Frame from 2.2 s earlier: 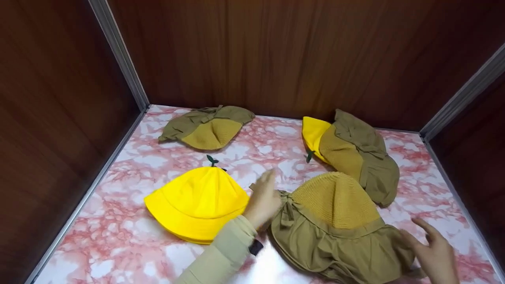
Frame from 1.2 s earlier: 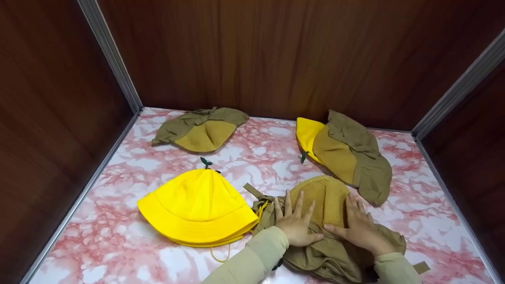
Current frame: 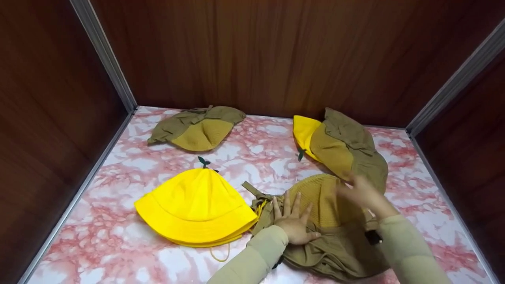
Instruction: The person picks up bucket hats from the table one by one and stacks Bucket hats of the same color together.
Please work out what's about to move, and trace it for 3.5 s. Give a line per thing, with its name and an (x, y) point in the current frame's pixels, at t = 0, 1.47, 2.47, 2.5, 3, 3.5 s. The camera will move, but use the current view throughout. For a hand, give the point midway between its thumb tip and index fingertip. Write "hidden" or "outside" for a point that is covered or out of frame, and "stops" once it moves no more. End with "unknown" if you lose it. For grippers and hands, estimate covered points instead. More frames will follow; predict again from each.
olive bucket hat with knitted crown: (348, 151) (351, 147) (345, 148) (344, 149) (338, 155) (326, 162)
right hand: (340, 177) (376, 169) (366, 166) (365, 166) (352, 169) (332, 178)

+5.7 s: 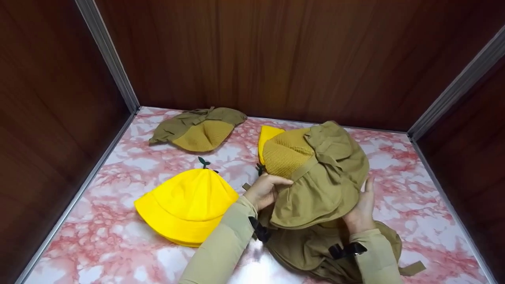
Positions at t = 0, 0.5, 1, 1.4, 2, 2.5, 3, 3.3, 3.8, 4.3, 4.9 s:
olive bucket hat with knitted crown: (317, 170) (314, 178) (317, 169) (320, 164) (316, 164) (319, 174) (327, 188) (335, 205) (344, 215) (342, 218) (337, 220)
left hand: (295, 177) (291, 180) (280, 162) (263, 155) (283, 165) (280, 168) (284, 170) (280, 167) (279, 173) (271, 185) (273, 184)

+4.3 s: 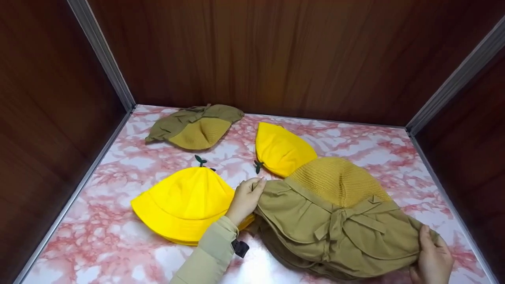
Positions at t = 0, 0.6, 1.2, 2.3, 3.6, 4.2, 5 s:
olive bucket hat with knitted crown: (339, 215) (334, 217) (329, 221) stops
left hand: (268, 183) (270, 182) (279, 179) (325, 193) (318, 193) (289, 152) (276, 149)
right hand: (424, 220) (408, 221) (405, 207) (337, 190) (327, 192) stops

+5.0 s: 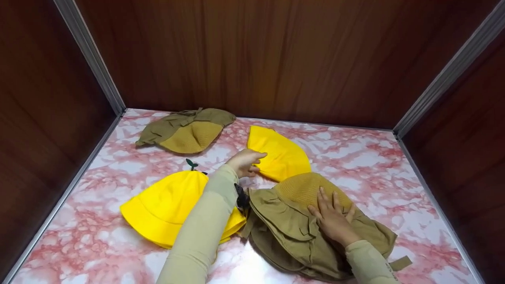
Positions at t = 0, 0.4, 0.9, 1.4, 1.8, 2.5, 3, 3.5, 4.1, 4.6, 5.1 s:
yellow bucket hat with sprout: (279, 154) (278, 153) (278, 153) (257, 153) (255, 155) (283, 160) (292, 175) (294, 168) (296, 168) (297, 168) (289, 174)
left hand: (267, 152) (263, 160) (270, 160) (256, 153) (247, 141) (256, 138) (267, 150) (263, 150) (266, 163) (275, 171) (265, 172)

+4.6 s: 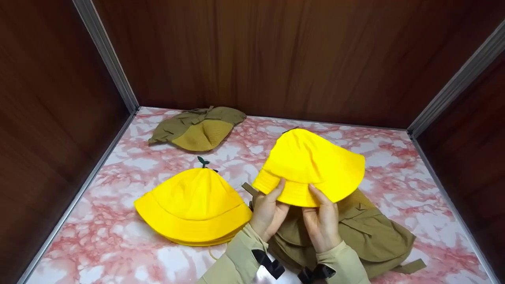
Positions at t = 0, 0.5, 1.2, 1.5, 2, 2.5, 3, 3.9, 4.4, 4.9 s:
yellow bucket hat with sprout: (309, 167) (300, 173) (292, 171) (292, 171) (284, 170) (273, 172) (256, 173) (212, 193) (205, 199) (199, 199)
left hand: (286, 169) (276, 171) (260, 168) (264, 173) (264, 174) (251, 173) (217, 168) (177, 184) (165, 187) (159, 184)
right hand: (319, 177) (317, 180) (319, 177) (315, 178) (307, 180) (314, 174) (301, 174) (270, 189) (263, 194) (256, 196)

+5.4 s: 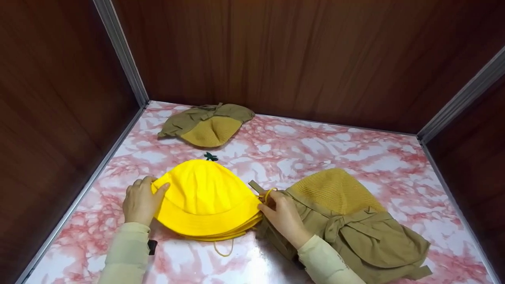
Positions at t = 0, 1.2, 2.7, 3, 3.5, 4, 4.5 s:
olive bucket hat with knitted crown: (208, 125) (208, 125) (208, 125) (208, 124) (208, 123) (213, 128) (224, 132)
left hand: (166, 180) (219, 180) (223, 147) (215, 136) (209, 133) (219, 131) (224, 134)
right hand: (264, 201) (239, 207) (237, 211) unknown

